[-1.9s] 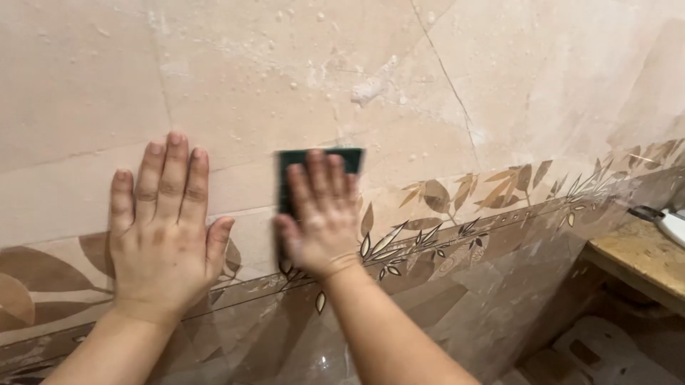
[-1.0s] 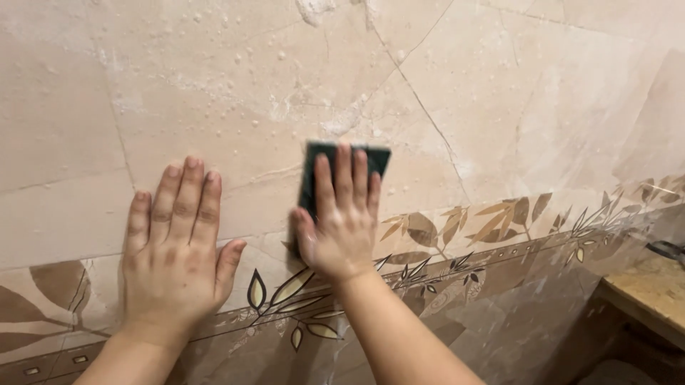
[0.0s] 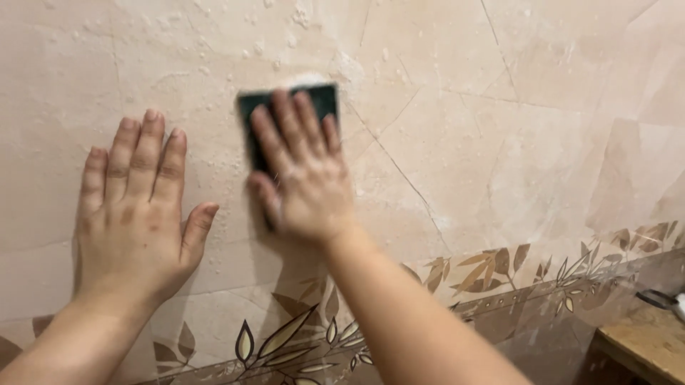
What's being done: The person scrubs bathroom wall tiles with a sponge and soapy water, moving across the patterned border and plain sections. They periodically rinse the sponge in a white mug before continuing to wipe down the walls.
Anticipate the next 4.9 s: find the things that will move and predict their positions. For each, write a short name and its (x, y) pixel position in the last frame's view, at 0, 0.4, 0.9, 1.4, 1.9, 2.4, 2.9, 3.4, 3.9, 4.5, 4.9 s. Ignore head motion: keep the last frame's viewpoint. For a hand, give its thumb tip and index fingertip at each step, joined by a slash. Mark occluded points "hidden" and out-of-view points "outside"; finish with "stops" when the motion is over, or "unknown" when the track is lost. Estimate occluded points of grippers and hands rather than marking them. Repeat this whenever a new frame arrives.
dark green scouring pad: (293, 145) (228, 216) (270, 90) (227, 161) (284, 89) (291, 114) (256, 105) (278, 33) (143, 17) outside outside
left hand: (214, 202)/(174, 131) (197, 183)/(164, 116) (190, 140)/(157, 66) (196, 134)/(165, 61) (196, 123)/(164, 43) (201, 109)/(167, 24) (195, 91)/(161, 2) (126, 35)/outside outside outside outside
right hand: (251, 170)/(264, 108) (223, 275)/(188, 238) (232, 123)/(224, 51) (215, 222)/(192, 178) (230, 97)/(255, 27) (248, 130)/(265, 54) (200, 104)/(237, 32) (207, 43)/outside (65, 23)/outside outside outside

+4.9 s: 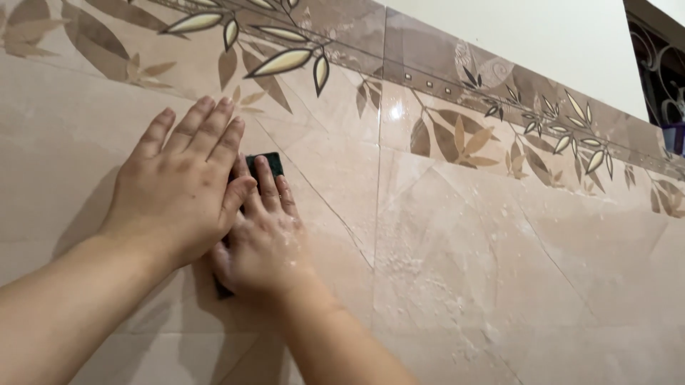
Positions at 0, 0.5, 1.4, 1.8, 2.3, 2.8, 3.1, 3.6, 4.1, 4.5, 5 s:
dark green scouring pad: (250, 210) (316, 169) (305, 145) (225, 139) (229, 124) (188, 161) (219, 202) (288, 308) outside outside outside
left hand: (244, 178)/(234, 119) (198, 154)/(181, 96) (206, 136)/(195, 75) (197, 129)/(182, 75) (152, 135)/(137, 79) (153, 163)/(132, 113) (180, 214)/(170, 155) (235, 291)/(220, 229) outside/(385, 341) outside/(483, 347) outside/(586, 380)
right hand: (209, 231)/(223, 169) (286, 154)/(323, 121) (274, 132)/(314, 104) (186, 143)/(201, 92) (186, 112)/(226, 74) (154, 170)/(161, 118) (191, 218)/(193, 181) (273, 317)/(268, 290) outside outside outside

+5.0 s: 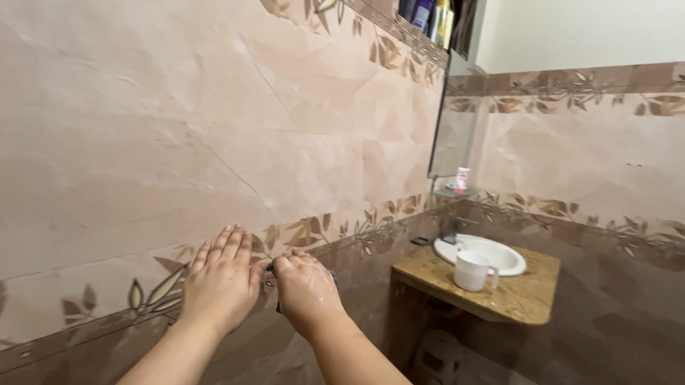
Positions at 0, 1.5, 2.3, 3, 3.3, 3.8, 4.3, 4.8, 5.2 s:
dark green scouring pad: (276, 274) (427, 304) (460, 310) (478, 285) (489, 276) (504, 262) (509, 261) (498, 253) (481, 247)
left hand: (263, 261)/(244, 233) (409, 298)/(391, 265) (446, 285)/(428, 258) (465, 267)/(451, 246) (480, 259)/(466, 239) (498, 249)/(483, 229) (501, 251)/(484, 234) (495, 254)/(479, 238) (475, 255)/(459, 241)
right hand: (285, 276)/(280, 270) (432, 310)/(429, 303) (470, 289)/(476, 281) (483, 273)/(486, 272) (494, 266)/(497, 265) (509, 253)/(509, 251) (513, 252)/(510, 251) (505, 249)/(502, 246) (488, 244)/(485, 240)

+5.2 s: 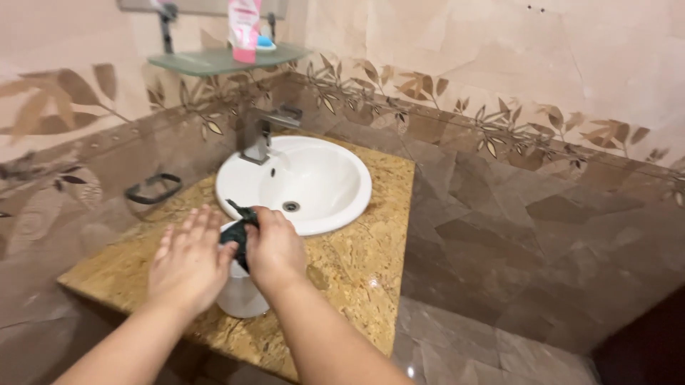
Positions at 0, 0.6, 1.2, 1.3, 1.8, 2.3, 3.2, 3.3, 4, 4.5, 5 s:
dark green scouring pad: (238, 233) (227, 257) (227, 264) (226, 265) (226, 271) (203, 244) outside outside hidden hidden hidden
left hand: (232, 243)/(213, 208) (219, 239)/(212, 216) (231, 228)/(226, 208) (231, 227)/(225, 208) (221, 224)/(214, 203) (169, 218)/(147, 191) outside outside unknown
right hand: (252, 226)/(255, 212) (233, 237)/(236, 233) (224, 258)/(237, 259) (224, 262)/(235, 261) (223, 249)/(234, 250) (215, 230)/(217, 236) outside outside unknown

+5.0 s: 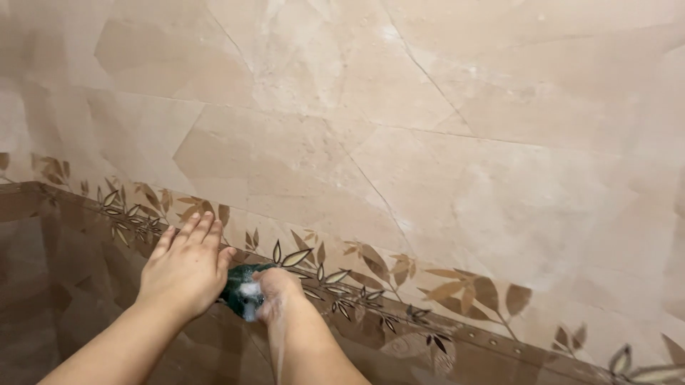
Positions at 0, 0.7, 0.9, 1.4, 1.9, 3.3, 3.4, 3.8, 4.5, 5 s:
dark green scouring pad: (245, 290) (209, 255) (192, 233) (139, 176) (105, 161) (62, 110) (66, 108) (62, 93) (63, 25) (101, 40)
left hand: (231, 249)/(214, 220) (183, 219)/(168, 194) (162, 205)/(148, 181) (108, 192)/(97, 170) (81, 168)/(70, 146) (48, 93)/(39, 74) (51, 91)/(43, 72) (49, 81)/(43, 61) (72, 59)/(67, 38) (91, 39)/(85, 16)
right hand: (255, 271)/(251, 271) (220, 241)/(214, 241) (205, 232)/(203, 232) (152, 185)/(150, 179) (114, 168)/(114, 166) (75, 116)/(71, 114) (77, 114)/(73, 113) (75, 100)/(68, 92) (77, 36)/(57, 19) (94, 72)/(89, 49)

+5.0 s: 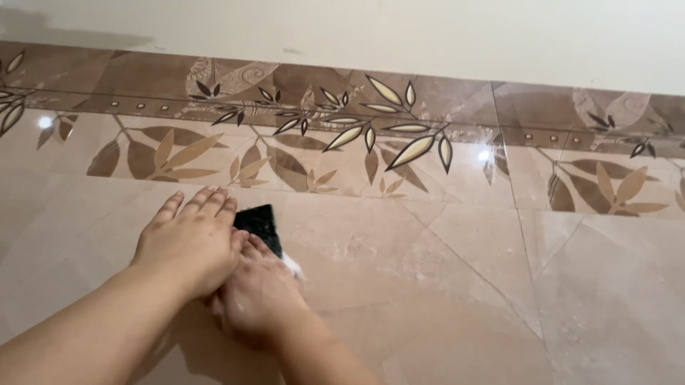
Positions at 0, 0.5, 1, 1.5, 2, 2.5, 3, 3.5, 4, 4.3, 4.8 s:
dark green scouring pad: (257, 235) (276, 231) (321, 239) (258, 241) (242, 187) (343, 177) (197, 162) (249, 186) (274, 241) (229, 243) (246, 250)
left hand: (238, 233)/(228, 197) (249, 221)/(235, 192) (253, 239)/(245, 206) (245, 219)/(238, 185) (235, 206)/(231, 175) (212, 199)/(202, 168) (231, 179)/(221, 151) (191, 233)/(182, 192) (192, 261)/(179, 215) (167, 265)/(157, 217) (147, 302)/(133, 252)
right hand: (210, 296)/(215, 250) (252, 250)/(257, 222) (289, 245)/(324, 214) (236, 280)/(239, 226) (225, 205)/(223, 174) (322, 181)/(337, 153) (197, 200)/(202, 162) (224, 196)/(236, 160) (244, 255)/(264, 212) (192, 248)/(209, 206) (218, 257)/(234, 214)

